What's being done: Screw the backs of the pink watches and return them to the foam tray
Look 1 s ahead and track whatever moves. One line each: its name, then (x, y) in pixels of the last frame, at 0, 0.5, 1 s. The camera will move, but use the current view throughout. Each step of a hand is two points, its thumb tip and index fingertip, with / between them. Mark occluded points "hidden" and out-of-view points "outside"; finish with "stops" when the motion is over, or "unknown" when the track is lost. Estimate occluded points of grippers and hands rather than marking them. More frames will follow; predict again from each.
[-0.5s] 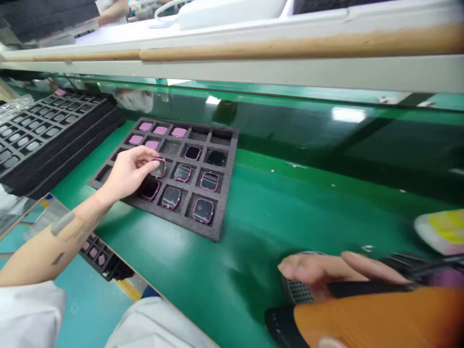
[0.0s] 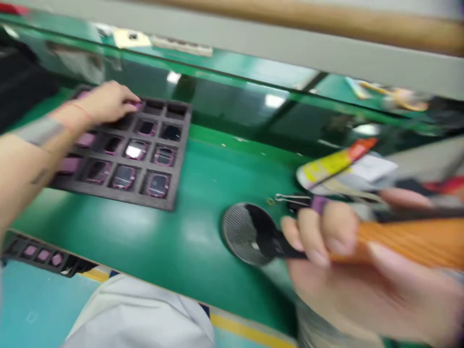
orange electric screwdriver: hidden (447, 266) (338, 241)
pink smartwatch: (162, 139) (222, 212) (214, 246)

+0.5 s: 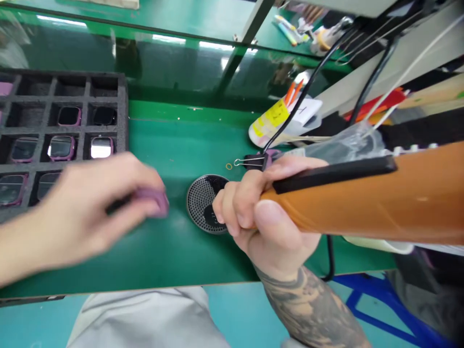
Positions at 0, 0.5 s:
orange electric screwdriver: (355, 198) (263, 198)
pink smartwatch: (151, 201) (174, 230)
left hand: (155, 198)/(158, 198) (177, 245)/(187, 242)
right hand: (259, 201)/(279, 178) (240, 209)/(248, 187)

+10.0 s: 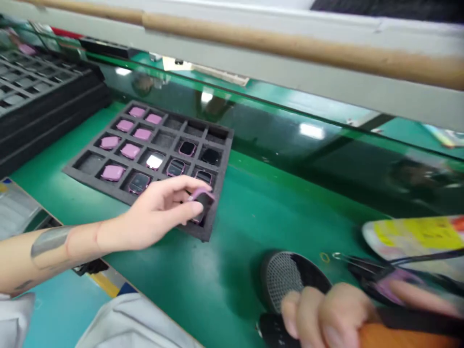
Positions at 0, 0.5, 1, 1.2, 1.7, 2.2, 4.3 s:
pink smartwatch: (201, 198) (165, 138) stops
pink smartwatch: (154, 118) (164, 112) (171, 108) (283, 247) (257, 323) (257, 308) (255, 306)
left hand: (208, 206)/(209, 193) (173, 128)/(168, 124) (190, 118)/(185, 105) (244, 230)/(241, 221) (252, 344)/(274, 321) (237, 323)/(253, 319) (244, 323)/(244, 329)

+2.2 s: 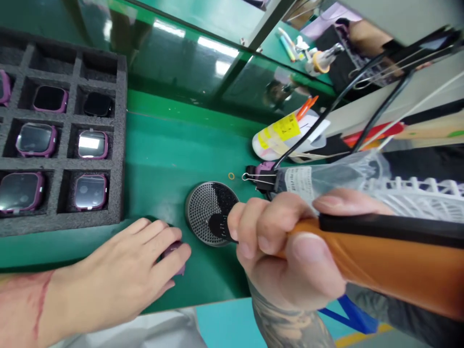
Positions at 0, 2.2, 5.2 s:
left hand: (171, 267)/(183, 254) (177, 262)/(178, 267) (181, 267)/(182, 266)

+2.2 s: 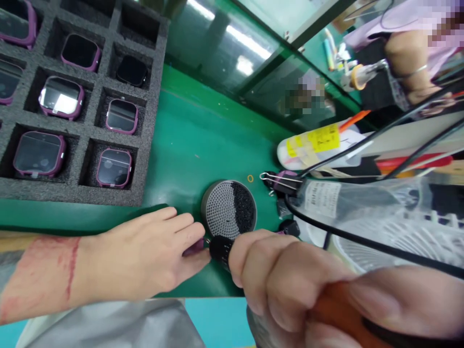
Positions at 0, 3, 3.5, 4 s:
orange electric screwdriver: hidden hidden outside (415, 275)
left hand: (188, 255)/(188, 259) (191, 261)/(192, 259) (206, 339)/(216, 331) (223, 320)/(217, 315)

